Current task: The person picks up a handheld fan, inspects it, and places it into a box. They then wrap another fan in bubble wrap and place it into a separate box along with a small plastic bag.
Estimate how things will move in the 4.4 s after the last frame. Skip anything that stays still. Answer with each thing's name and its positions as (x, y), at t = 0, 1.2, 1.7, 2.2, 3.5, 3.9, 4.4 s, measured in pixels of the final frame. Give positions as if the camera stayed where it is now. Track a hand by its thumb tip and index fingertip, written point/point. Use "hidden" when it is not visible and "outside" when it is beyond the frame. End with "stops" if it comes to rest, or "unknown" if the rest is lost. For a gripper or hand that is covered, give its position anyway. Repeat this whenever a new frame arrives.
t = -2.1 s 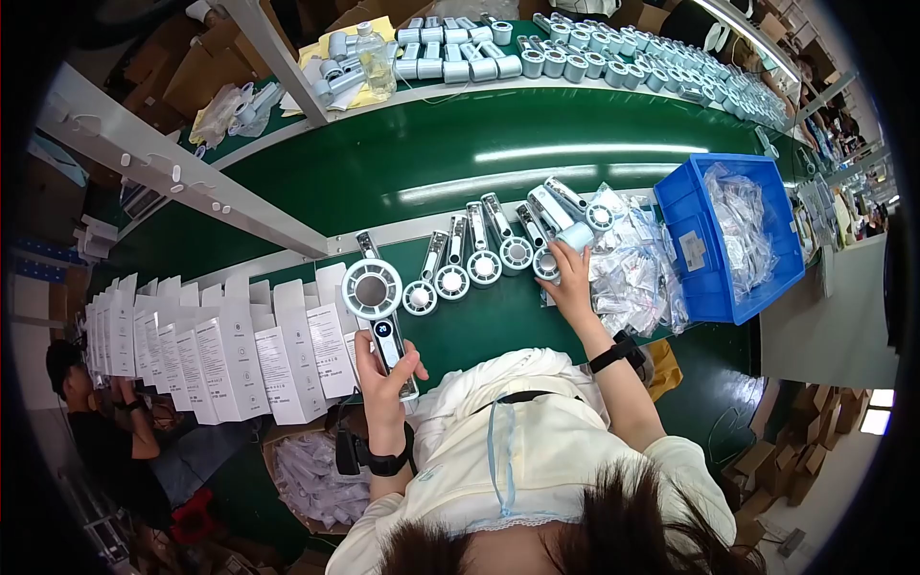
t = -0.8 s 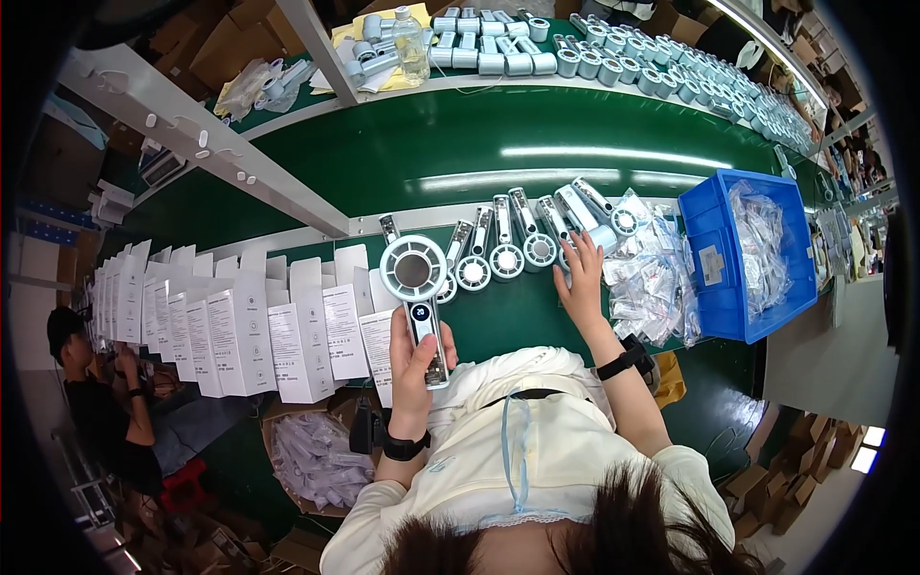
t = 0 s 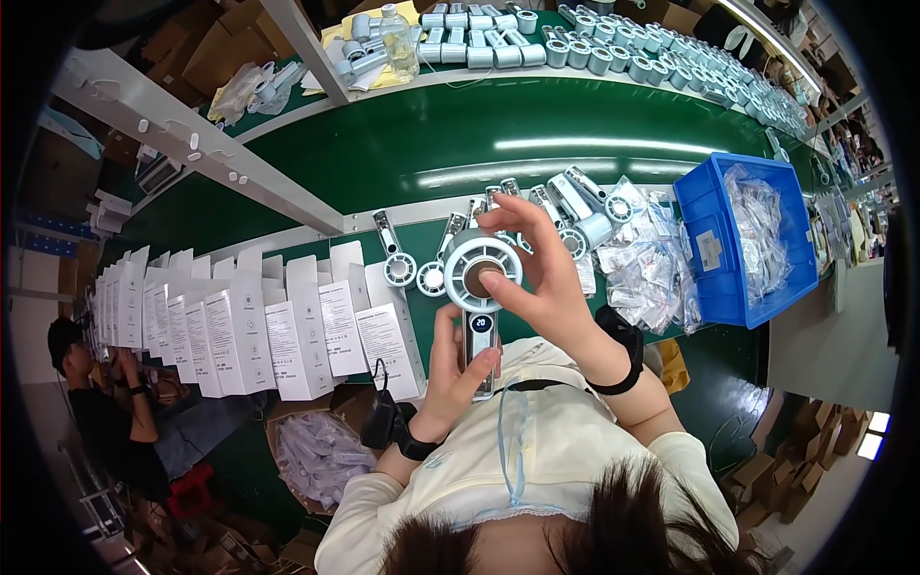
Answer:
light blue handheld fan: (482, 302) (490, 300) (488, 299) (478, 296) (470, 286) (472, 286) (479, 287)
right hand: (484, 281)/(495, 198) (487, 271)/(498, 201) (495, 264)/(498, 205) (564, 236)/(543, 209) (582, 310)/(583, 288) stops

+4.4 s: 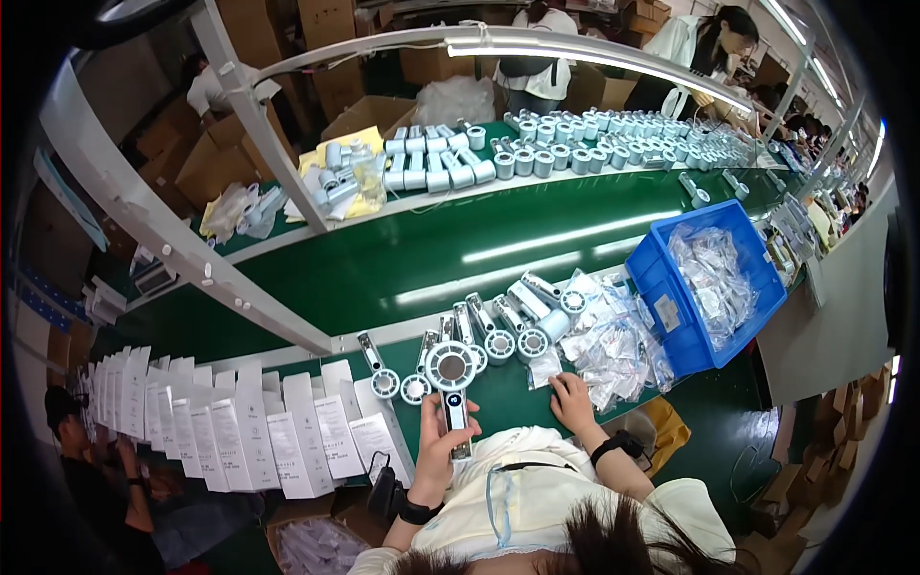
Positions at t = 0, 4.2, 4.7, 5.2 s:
light blue handheld fan: (453, 388) (462, 397) (460, 400) (459, 418)
left hand: (473, 428)/(456, 400) (477, 423)/(463, 408) (474, 426)/(464, 405) (471, 458)/(475, 422)

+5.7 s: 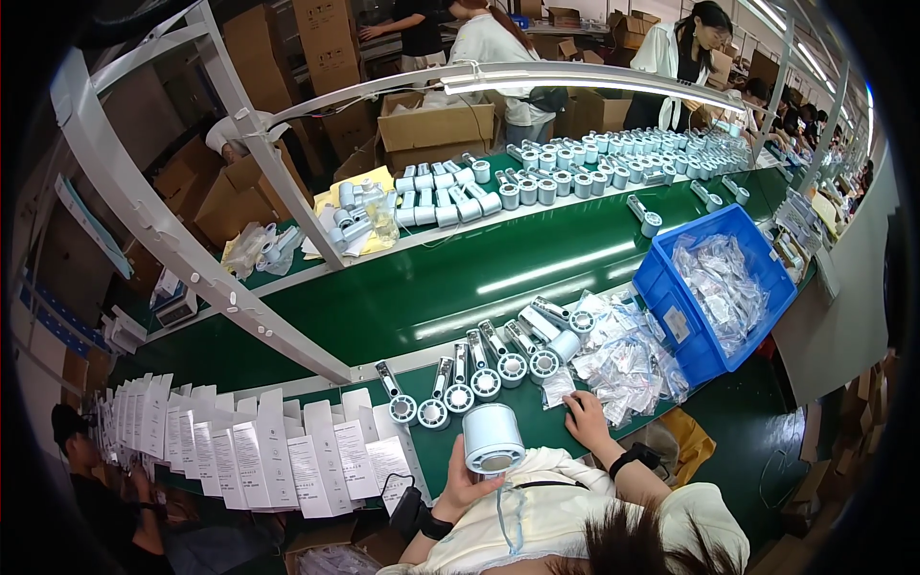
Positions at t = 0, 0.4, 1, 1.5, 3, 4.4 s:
light blue handheld fan: (492, 443) (494, 448) (345, 383) (360, 365) (383, 393) (383, 379)
light blue handheld fan: (397, 395) (397, 395) (397, 395) (393, 386) (422, 372) (422, 372)
left hand: (500, 482)/(485, 437) (502, 488)/(481, 436) (368, 399)/(345, 396) (365, 381)/(363, 379) (373, 373)/(387, 358) (411, 473)/(387, 447)
right hand: (570, 416)/(567, 399) (571, 417)/(568, 400) (560, 402)/(555, 386) (402, 429)/(392, 409) (542, 427)/(540, 413) (563, 418)/(557, 398)

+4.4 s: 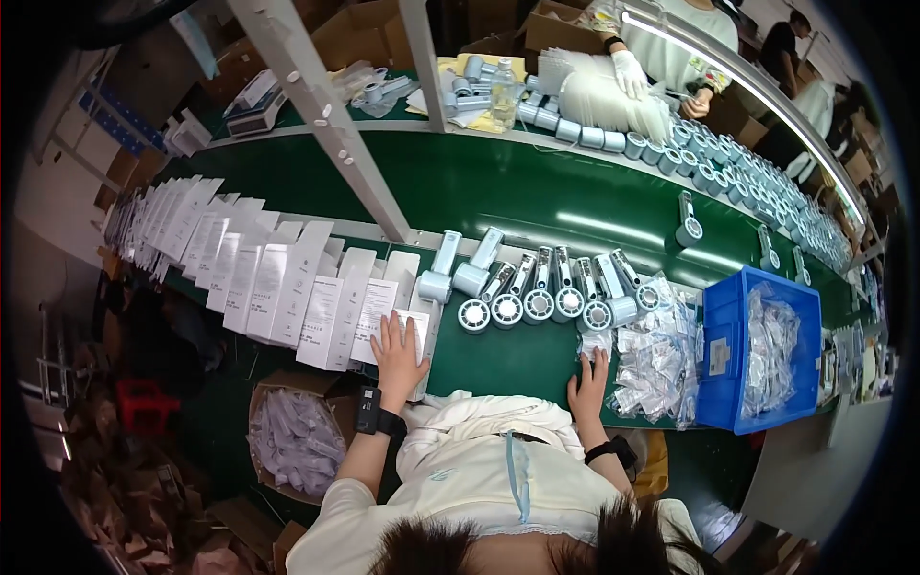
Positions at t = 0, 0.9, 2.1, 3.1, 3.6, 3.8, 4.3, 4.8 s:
light blue handheld fan: (440, 269) (440, 269) (440, 269) (440, 269) (440, 269) (440, 269) (440, 269) (431, 245)
light blue handheld fan: (689, 220) (689, 220) (689, 220) (696, 203) (719, 217) (716, 216) (702, 213) (702, 213)
left hand: (418, 358)/(408, 323) (414, 341)/(399, 304) unknown
right hand: (578, 376)/(584, 355) (626, 377)/(642, 360) (610, 355)/(624, 335) (678, 228)/(681, 212) (709, 232)/(712, 225) (709, 232)/(714, 230) (651, 214)/(664, 191) (584, 315)/(597, 293)

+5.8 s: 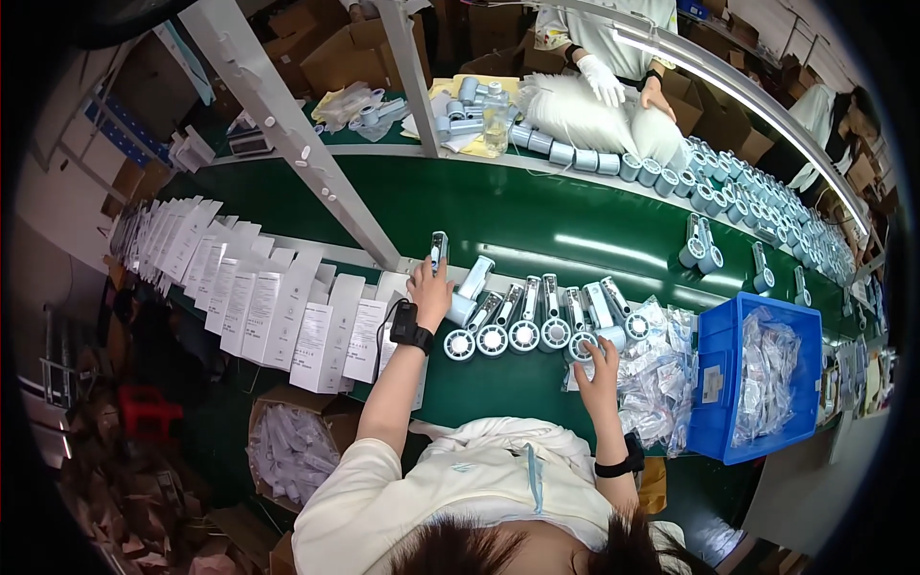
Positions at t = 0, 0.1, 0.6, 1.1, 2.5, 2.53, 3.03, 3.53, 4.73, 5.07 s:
white cardboard product box: (408, 359) (408, 359) (408, 359) (403, 365) (571, 369) (572, 368) (509, 366) (513, 365) (495, 367) (496, 365)
left hand: (448, 286)/(441, 262) (439, 290)/(427, 265) (417, 371)/(400, 331) (415, 386)/(379, 340) (465, 340)/(457, 309) (465, 339)/(457, 309) (504, 378)/(498, 335) (500, 370)/(496, 347) (467, 373)/(469, 348) (468, 371)/(470, 347)
right hand: (578, 367)/(587, 346) (578, 367)/(587, 346) (539, 375)/(542, 354) (530, 380)/(533, 357) (563, 406)/(577, 362) (563, 405)/(577, 361) (519, 398)/(523, 343) (508, 397)/(541, 337) (498, 396)/(521, 338) (500, 397)/(521, 340)

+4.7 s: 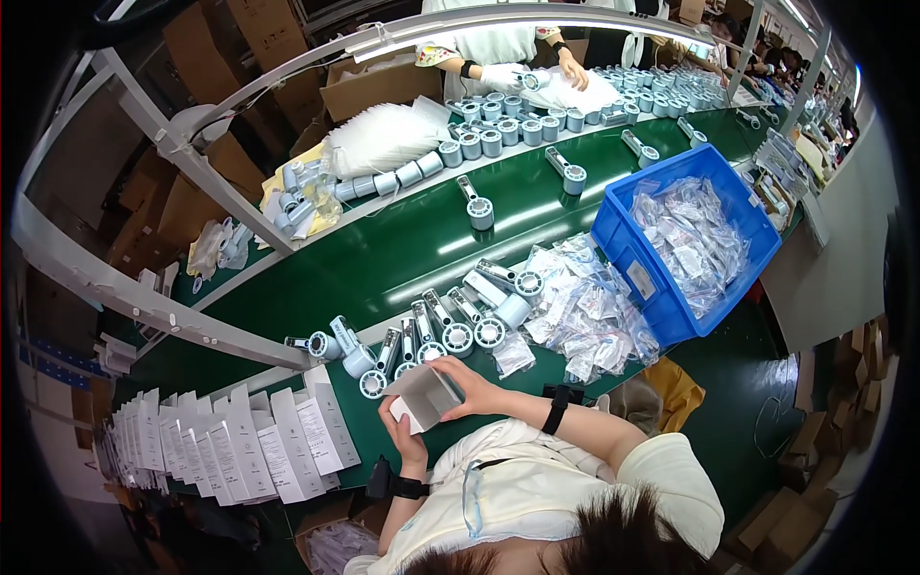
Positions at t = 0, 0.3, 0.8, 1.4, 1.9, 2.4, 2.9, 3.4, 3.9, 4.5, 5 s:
light blue handheld fan: (476, 204) (476, 204) (476, 204) (484, 145) (581, 152) (551, 163) stops
white cardboard product box: (424, 397) (425, 395) (430, 404) (438, 413) (447, 419) (441, 422) (451, 384) (458, 381) (453, 382) (457, 382) (447, 388)
left hand: (404, 417)/(394, 395) (404, 414)/(397, 393) (407, 420)/(401, 399) (408, 432)/(404, 412) (415, 423)/(406, 405) (418, 445)/(409, 425) (431, 407)/(414, 392) (472, 413)/(429, 382) (468, 410)/(424, 387) (472, 406)/(430, 388) (469, 415)/(420, 395)
right hand: (442, 419)/(426, 361) (443, 419)/(428, 362) (456, 308)/(457, 262) (494, 190)/(488, 164) (574, 169)/(582, 155) (518, 214)/(517, 196) (471, 412)/(449, 343) (469, 409)/(461, 338) (466, 410)/(456, 342) (470, 410)/(458, 345) (459, 415)/(448, 350)

